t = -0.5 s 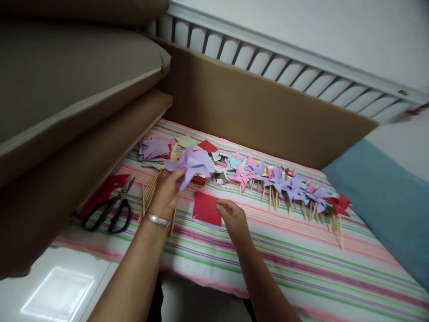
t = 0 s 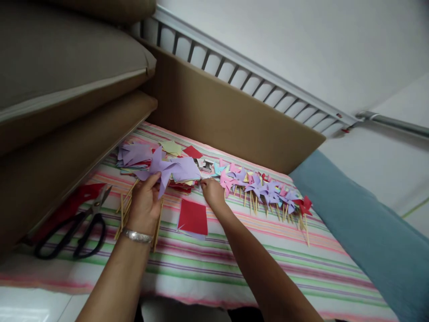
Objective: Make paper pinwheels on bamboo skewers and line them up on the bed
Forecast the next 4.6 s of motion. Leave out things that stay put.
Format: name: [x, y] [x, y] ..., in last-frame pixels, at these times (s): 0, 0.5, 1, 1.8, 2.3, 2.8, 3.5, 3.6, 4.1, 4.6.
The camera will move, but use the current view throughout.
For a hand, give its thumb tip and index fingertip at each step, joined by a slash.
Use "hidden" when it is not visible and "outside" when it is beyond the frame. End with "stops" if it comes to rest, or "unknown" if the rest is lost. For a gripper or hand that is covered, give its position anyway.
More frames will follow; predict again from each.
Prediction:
purple paper pinwheel: [165, 168] [167, 172] [170, 171] [179, 173] [183, 175] [188, 176] [229, 205] [232, 206] [234, 210] [238, 213]
small metal pin: hidden hidden hidden hidden hidden hidden [253, 212] [249, 212] [243, 215] [239, 214]
left hand: [161, 174]/[156, 170] [167, 176]/[163, 171] [170, 176]/[165, 172] [180, 178]/[175, 170] [183, 181]/[178, 170] [193, 184]/[190, 177] [233, 205]/[227, 202] [235, 206]/[230, 202] [238, 208]/[234, 204] [244, 212]/[240, 209]
right hand: [204, 185]/[200, 185] [199, 183]/[203, 181] [196, 182]/[200, 179] [195, 184]/[198, 181] [193, 183]/[196, 181] [204, 182]/[202, 182] [254, 211]/[255, 210] [250, 214]/[251, 213] [246, 216]/[244, 217] [241, 215]/[240, 215]

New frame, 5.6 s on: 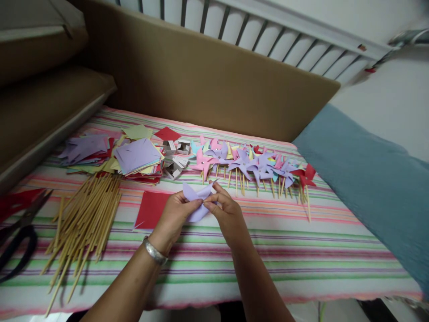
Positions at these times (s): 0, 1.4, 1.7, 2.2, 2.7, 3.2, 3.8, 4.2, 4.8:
purple paper pinwheel: [200, 200] [204, 201] [203, 201] [200, 200] [202, 203] [205, 204] [222, 210] [219, 214] [217, 213]
left hand: [206, 200]/[205, 194] [208, 203]/[208, 197] [207, 203]/[206, 198] [205, 201]/[204, 195] [206, 202]/[204, 196] [208, 204]/[204, 197] [117, 213]/[116, 211] [80, 186]/[74, 189] unknown
right hand: [206, 203]/[204, 202] [208, 201]/[209, 202] [207, 201]/[208, 202] [205, 200]/[207, 201] [205, 203]/[204, 197] [208, 204]/[207, 198] [227, 208]/[224, 197] [224, 212]/[220, 202] [222, 212]/[221, 206]

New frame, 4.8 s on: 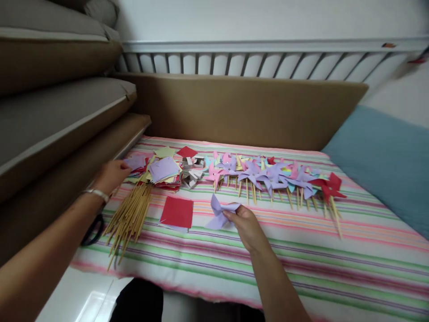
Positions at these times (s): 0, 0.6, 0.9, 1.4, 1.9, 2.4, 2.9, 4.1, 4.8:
purple paper pinwheel: [221, 212] [232, 219] [223, 213] [219, 211] [216, 211] [216, 212] [216, 211] [218, 210] [219, 208]
bamboo skewer: hidden [206, 213] [203, 208] [200, 211] [199, 211] [198, 212] [197, 212] [193, 220] [196, 216]
right hand: [224, 210]/[224, 207] [231, 218]/[232, 216] [221, 211]/[218, 211] [220, 208]/[215, 207] [220, 209]/[214, 206] [218, 208]/[214, 206] [219, 207]/[215, 206] [218, 207]/[218, 206] [219, 205]/[220, 205]

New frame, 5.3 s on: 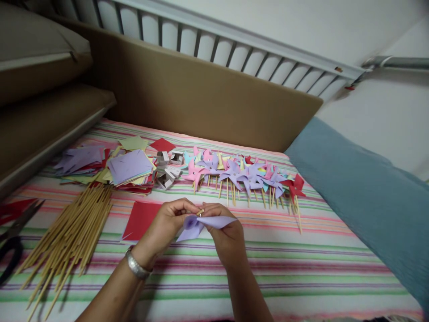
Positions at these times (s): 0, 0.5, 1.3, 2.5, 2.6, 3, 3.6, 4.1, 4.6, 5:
purple paper pinwheel: [202, 224] [202, 224] [203, 224] [203, 224] [203, 224] [202, 224] [202, 223] [200, 218] [199, 217] [178, 191]
bamboo skewer: [174, 236] [175, 236] [175, 237] [175, 237] [175, 237] [174, 238] hidden hidden hidden [180, 224]
small metal pin: [200, 216] [200, 216] [201, 216] [201, 216] [201, 216] [200, 216] hidden hidden hidden [177, 191]
right hand: [204, 219]/[204, 220] [204, 220]/[204, 221] [204, 219]/[203, 220] [204, 219]/[204, 219] [203, 219]/[203, 220] [203, 218]/[203, 220] [202, 217]/[205, 217] [201, 215]/[205, 213] [203, 213]/[202, 205] [188, 223]/[185, 216]

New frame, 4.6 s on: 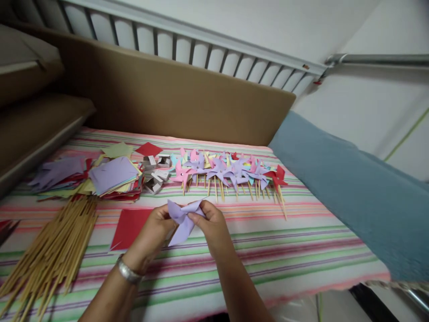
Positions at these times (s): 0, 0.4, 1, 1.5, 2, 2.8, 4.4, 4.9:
purple paper pinwheel: [185, 217] [162, 194] [172, 187] [168, 188] [173, 179] [195, 168] [315, 193] [293, 181]
bamboo skewer: hidden [166, 226] [181, 215] [180, 215] [182, 210] [201, 192] [305, 212] [290, 197]
small metal pin: hidden [161, 194] [172, 186] [168, 189] [173, 179] hidden hidden hidden
left hand: [188, 219]/[187, 210] [167, 203]/[164, 195] [151, 194]/[141, 175] [145, 195]/[154, 190] [165, 203]/[171, 195] [170, 205]/[173, 196] unknown
right hand: [188, 213]/[188, 205] [175, 225]/[172, 218] [179, 224]/[179, 227] [182, 224]/[183, 228] [182, 220]/[184, 223] [201, 197]/[201, 200] [306, 216]/[305, 215] [292, 203]/[292, 201]

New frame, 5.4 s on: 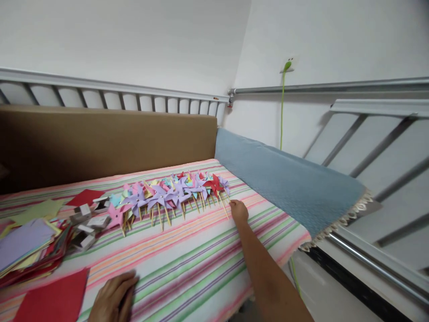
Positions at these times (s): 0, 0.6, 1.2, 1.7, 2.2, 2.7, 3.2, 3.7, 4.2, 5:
red paper square with slits: [54, 300] [54, 300] [54, 300] [54, 300] [53, 306] [60, 280] [90, 257] [86, 259] [77, 262] [75, 261]
left hand: [135, 291]/[138, 279] [128, 289]/[139, 280] [51, 277]/[62, 267] [65, 275]/[74, 268] [68, 273]/[74, 268] [37, 267]/[45, 258] [62, 259]/[74, 261] [76, 259]/[90, 251] [75, 260]/[81, 255] [76, 261]/[83, 255]
right hand: [231, 202]/[232, 200] [228, 211]/[231, 207] [74, 305]/[73, 291] outside/[66, 302] outside/[59, 311] [95, 269]/[90, 270] [120, 243]/[114, 239] [109, 257]/[101, 259] [99, 265]/[92, 261] [80, 286]/[72, 288]

